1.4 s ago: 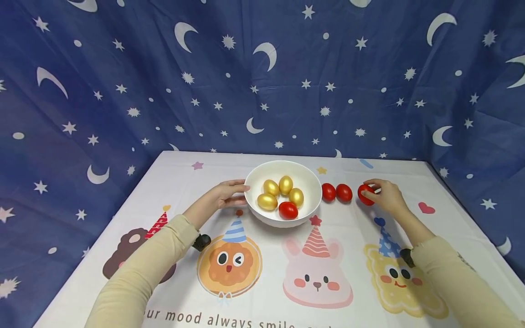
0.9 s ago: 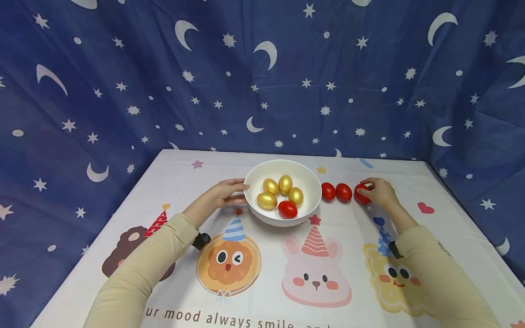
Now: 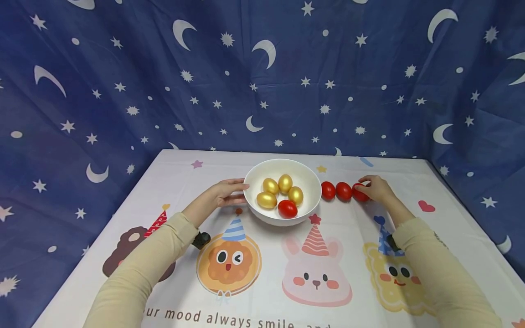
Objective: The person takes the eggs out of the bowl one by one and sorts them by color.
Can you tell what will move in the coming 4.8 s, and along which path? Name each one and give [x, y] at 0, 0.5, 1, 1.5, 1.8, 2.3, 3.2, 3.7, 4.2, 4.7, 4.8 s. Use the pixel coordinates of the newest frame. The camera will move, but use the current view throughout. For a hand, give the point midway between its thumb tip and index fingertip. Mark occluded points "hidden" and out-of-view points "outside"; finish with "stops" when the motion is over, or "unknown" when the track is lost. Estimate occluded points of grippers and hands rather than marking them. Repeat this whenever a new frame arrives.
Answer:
right hand: [357, 185] [360, 183] [360, 180] [349, 176] [337, 176] [316, 181] [282, 196] [278, 203] [277, 211] stops

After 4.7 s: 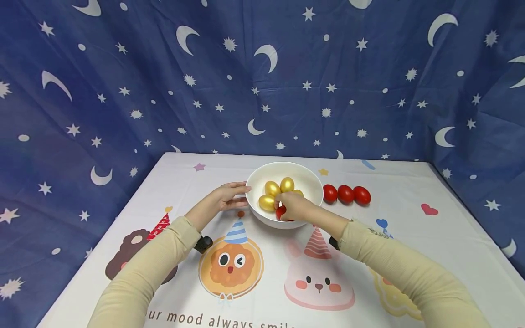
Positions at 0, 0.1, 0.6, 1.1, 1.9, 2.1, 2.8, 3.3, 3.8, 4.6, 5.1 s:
red egg: [284, 213] [284, 212] [285, 210] [287, 206] [300, 197] [308, 196] [344, 204] [368, 201] [377, 194] stops
right hand: [279, 214] [279, 213] [278, 211] [280, 205] [294, 195] [302, 194] [339, 202] [361, 199] [372, 192] stops

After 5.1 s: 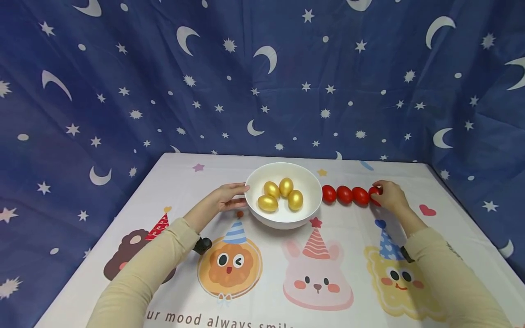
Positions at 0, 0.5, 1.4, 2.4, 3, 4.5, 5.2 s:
right hand: [373, 191] [372, 192] [374, 190] [351, 168] [310, 171] [291, 193] [289, 199]

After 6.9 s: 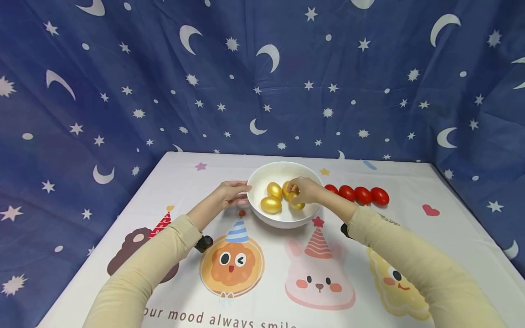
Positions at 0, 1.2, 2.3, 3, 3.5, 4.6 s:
gold egg: [296, 199] [305, 189] [335, 201] [337, 213] stops
right hand: [290, 198] [300, 185] [332, 198] [332, 208] [330, 209] [330, 196]

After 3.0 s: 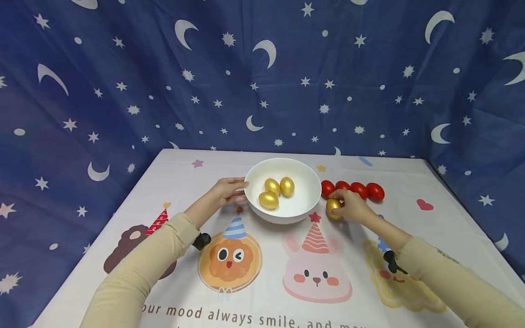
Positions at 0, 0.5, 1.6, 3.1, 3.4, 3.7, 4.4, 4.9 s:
right hand: [329, 204] [327, 205] [327, 192] [291, 190] [285, 186] [275, 186] [265, 193] [264, 201]

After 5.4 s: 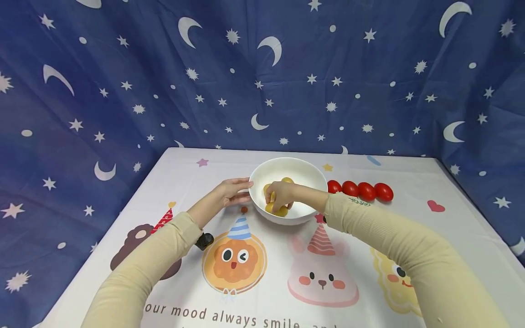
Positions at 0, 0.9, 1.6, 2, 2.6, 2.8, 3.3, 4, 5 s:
gold egg: [277, 209] [282, 208] [283, 204] [281, 201] [283, 187] [287, 184] [307, 182] [336, 190] [356, 201]
right hand: [271, 209] [276, 206] [276, 202] [274, 197] [278, 181] [283, 178] [304, 175] [332, 181] [352, 192]

